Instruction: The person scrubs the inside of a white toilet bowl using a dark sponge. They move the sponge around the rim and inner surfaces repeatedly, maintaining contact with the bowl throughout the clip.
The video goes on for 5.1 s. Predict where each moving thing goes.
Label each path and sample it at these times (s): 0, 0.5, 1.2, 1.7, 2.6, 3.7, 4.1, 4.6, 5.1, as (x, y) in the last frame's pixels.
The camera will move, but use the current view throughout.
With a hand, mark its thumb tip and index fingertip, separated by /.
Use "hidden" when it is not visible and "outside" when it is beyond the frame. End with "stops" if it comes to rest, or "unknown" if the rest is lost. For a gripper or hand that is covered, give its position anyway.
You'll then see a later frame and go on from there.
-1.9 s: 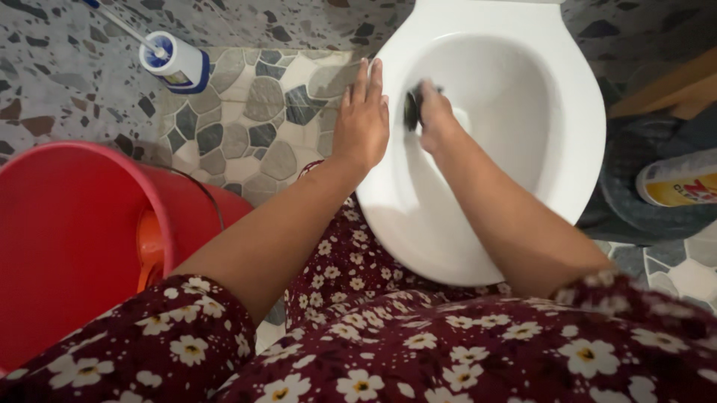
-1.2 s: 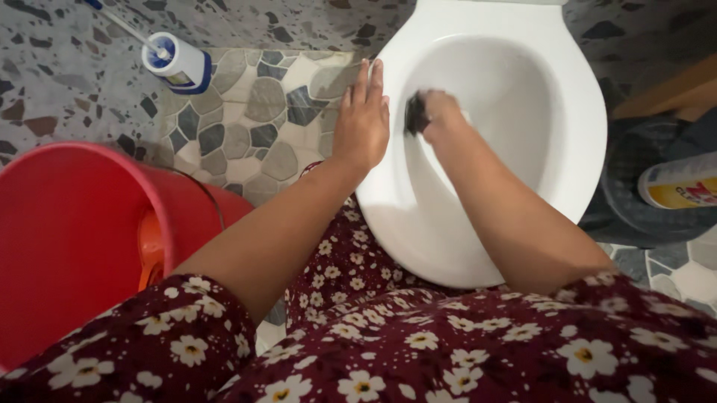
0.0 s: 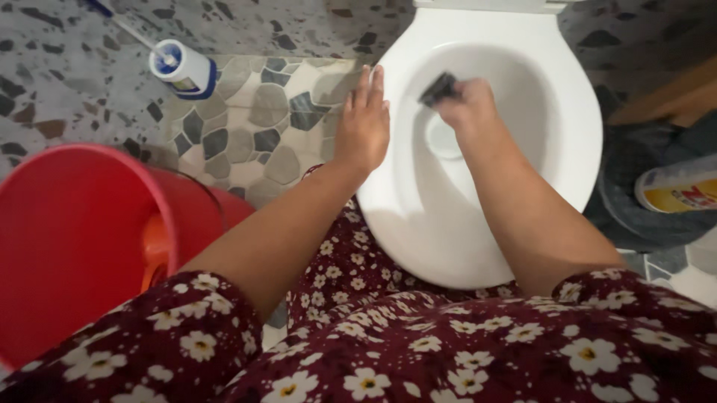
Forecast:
dark scouring sponge: (439, 90) (437, 91) (450, 97) (452, 80) (420, 108) (420, 127) (414, 109) (408, 122) (402, 128)
right hand: (456, 79)/(444, 75) (436, 79)/(435, 81) (446, 103)/(448, 97) (450, 93)/(450, 82) (429, 91)/(426, 87) (416, 109)/(416, 102) (407, 111)/(407, 98) (401, 139)/(412, 109) (395, 134)/(406, 106)

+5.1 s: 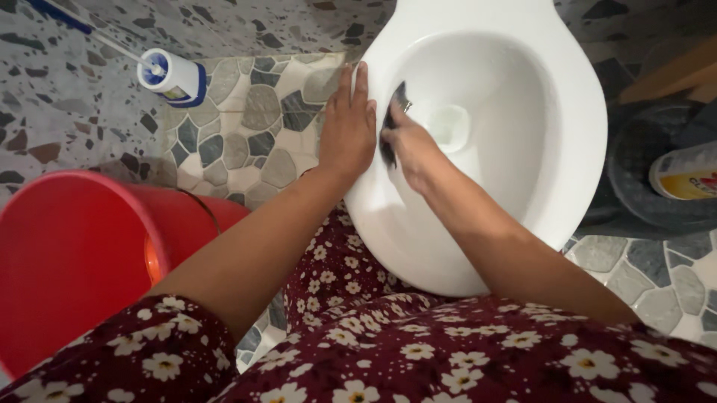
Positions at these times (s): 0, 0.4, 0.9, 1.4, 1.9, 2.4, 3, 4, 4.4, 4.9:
dark scouring sponge: (393, 123) (406, 115) (409, 113) (421, 90) (422, 88) (416, 107) (406, 117) (414, 121) (393, 129) (419, 54)
right hand: (386, 131)/(396, 99) (395, 110)/(402, 87) (413, 84)/(403, 79) (428, 71)/(428, 61) (434, 67)/(427, 61) (418, 80)/(410, 78) (410, 77)/(400, 87) (413, 85)/(397, 96) (399, 109)/(387, 123) (427, 43)/(415, 37)

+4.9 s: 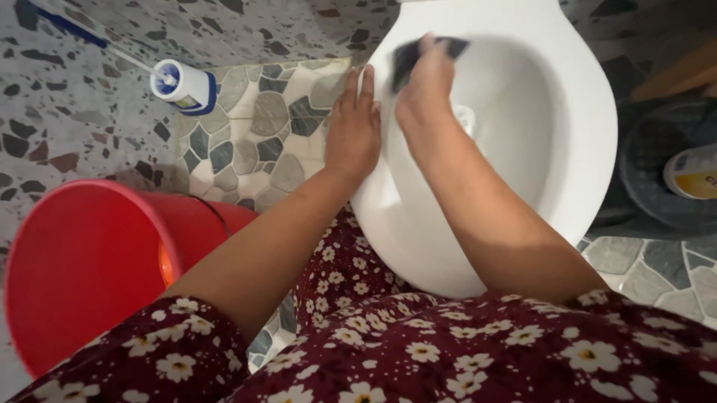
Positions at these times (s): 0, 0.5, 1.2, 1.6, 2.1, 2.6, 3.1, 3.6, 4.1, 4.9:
dark scouring sponge: (421, 57) (443, 46) (456, 51) (439, 91) (423, 92) (417, 99) (408, 88) (404, 74) (411, 93) (397, 131)
right hand: (429, 45)/(416, 40) (429, 51)/(462, 42) (436, 45)/(474, 41) (450, 57)/(442, 56) (416, 83)/(442, 73) (413, 83)/(436, 80) (409, 82)/(402, 83) (392, 84)/(403, 65) (413, 85)/(414, 78) (402, 109)/(388, 119)

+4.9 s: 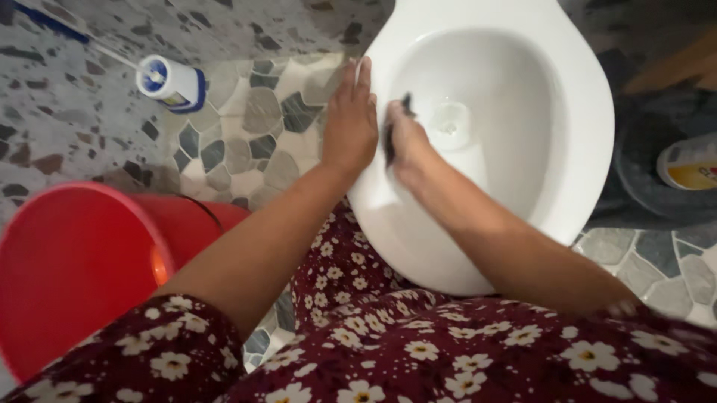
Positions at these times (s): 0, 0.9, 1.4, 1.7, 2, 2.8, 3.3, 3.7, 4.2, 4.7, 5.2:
dark scouring sponge: (394, 128) (413, 133) (440, 152) (462, 196) (486, 51) (542, 82) (513, 39) (518, 35) (559, 33) (549, 52) (550, 62)
right hand: (399, 104)/(385, 115) (410, 110)/(405, 125) (411, 170)/(412, 171) (452, 219)/(452, 206) (495, 104)/(476, 59) (530, 124)/(530, 106) (505, 58)/(546, 2) (503, 50)/(562, 5) (556, 59)/(587, 30) (531, 67)/(573, 19) (534, 82)/(576, 32)

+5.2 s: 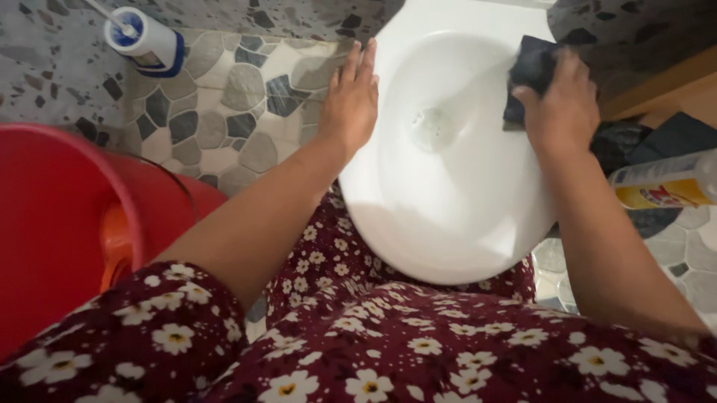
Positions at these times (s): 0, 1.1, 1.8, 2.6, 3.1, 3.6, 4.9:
dark scouring sponge: (533, 78) (505, 53) (460, 48) (484, 52) (491, 60) (467, 51) (497, 64)
left hand: (377, 78)/(372, 39) (374, 71)/(367, 34) (380, 70)/(368, 31) (395, 76)/(371, 17) stops
right hand: (517, 95)/(559, 55) (513, 49)/(522, 10) (468, 44)/(487, 21) (493, 51)/(515, 28) (500, 54)/(522, 26) (475, 47)/(498, 22) (502, 62)/(552, 34)

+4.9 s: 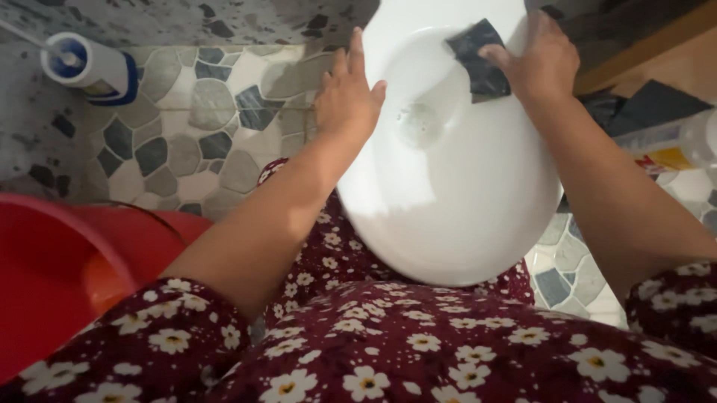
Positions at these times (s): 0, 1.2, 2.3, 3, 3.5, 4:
dark scouring sponge: (481, 60) (439, 29) (408, 9) (456, 5) (479, 13) (433, 9)
right hand: (486, 59)/(533, 27) (455, 38)/(432, 37) (406, 33)/outside (443, 38)/outside (461, 49)/(474, 2) (429, 45)/(428, 13)

